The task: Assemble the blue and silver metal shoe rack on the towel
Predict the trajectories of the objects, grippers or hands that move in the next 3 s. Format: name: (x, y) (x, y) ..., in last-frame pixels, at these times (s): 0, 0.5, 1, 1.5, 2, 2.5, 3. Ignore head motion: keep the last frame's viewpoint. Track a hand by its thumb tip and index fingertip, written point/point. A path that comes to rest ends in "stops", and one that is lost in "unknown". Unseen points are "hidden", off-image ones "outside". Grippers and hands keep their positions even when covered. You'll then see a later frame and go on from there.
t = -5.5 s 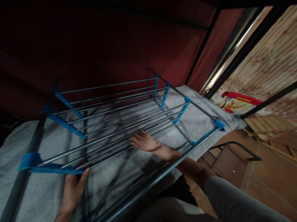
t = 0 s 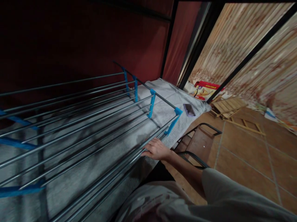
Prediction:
blue and silver metal shoe rack: (100, 126) (100, 127) (99, 127) (101, 131) (107, 125) stops
right hand: (141, 157)/(144, 149) (140, 158)/(143, 150) (141, 146)/(140, 146) (153, 121)/(153, 116) (151, 121)/(148, 117) stops

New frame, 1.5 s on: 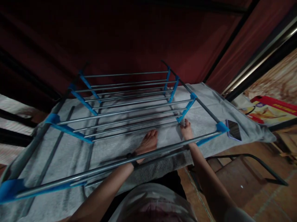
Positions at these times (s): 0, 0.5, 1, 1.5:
blue and silver metal shoe rack: (135, 117) (140, 114) stops
left hand: (154, 140)/(157, 133) (157, 127)/(159, 124) stops
right hand: (180, 125)/(182, 120) (178, 125)/(177, 119) stops

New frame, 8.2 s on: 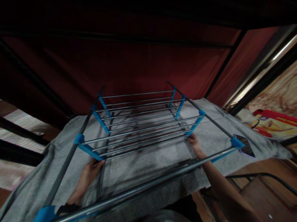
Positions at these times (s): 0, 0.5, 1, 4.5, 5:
blue and silver metal shoe rack: (146, 134) (145, 132) (147, 137) stops
right hand: (188, 138)/(187, 136) (188, 142)/(188, 137) (186, 172)/(180, 171) (154, 198)/(145, 191) (147, 196)/(139, 191)

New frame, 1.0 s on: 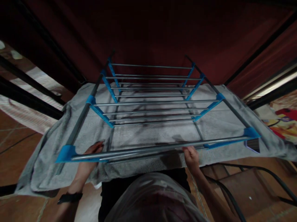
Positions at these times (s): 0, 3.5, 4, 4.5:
left hand: (102, 149)/(102, 146) (114, 161)/(113, 163) stops
right hand: (185, 149)/(180, 148) (152, 162)/(145, 156) (147, 160)/(140, 155) (146, 159)/(141, 156)

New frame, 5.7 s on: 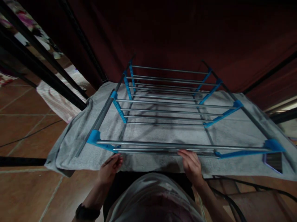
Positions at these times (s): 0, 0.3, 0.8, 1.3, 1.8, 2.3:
left hand: (119, 157)/(117, 154) (103, 139)/(99, 139) (127, 125)/(125, 122) (127, 123)/(127, 121) stops
right hand: (185, 158)/(178, 153) (187, 134)/(182, 132) (155, 128)/(151, 125) (149, 125)/(147, 122) stops

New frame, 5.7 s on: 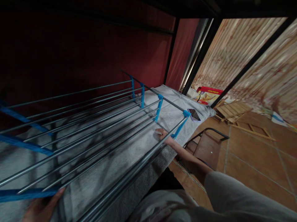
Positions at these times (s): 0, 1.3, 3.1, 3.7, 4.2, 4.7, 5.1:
blue and silver metal shoe rack: hidden (112, 136) (114, 134) (114, 133) stops
right hand: (156, 133)/(154, 130) (158, 145)/(154, 146) (161, 149)/(158, 146) (179, 140)/(178, 137) (175, 136)/(174, 136) (174, 136)/(174, 134) (174, 134)/(173, 132)

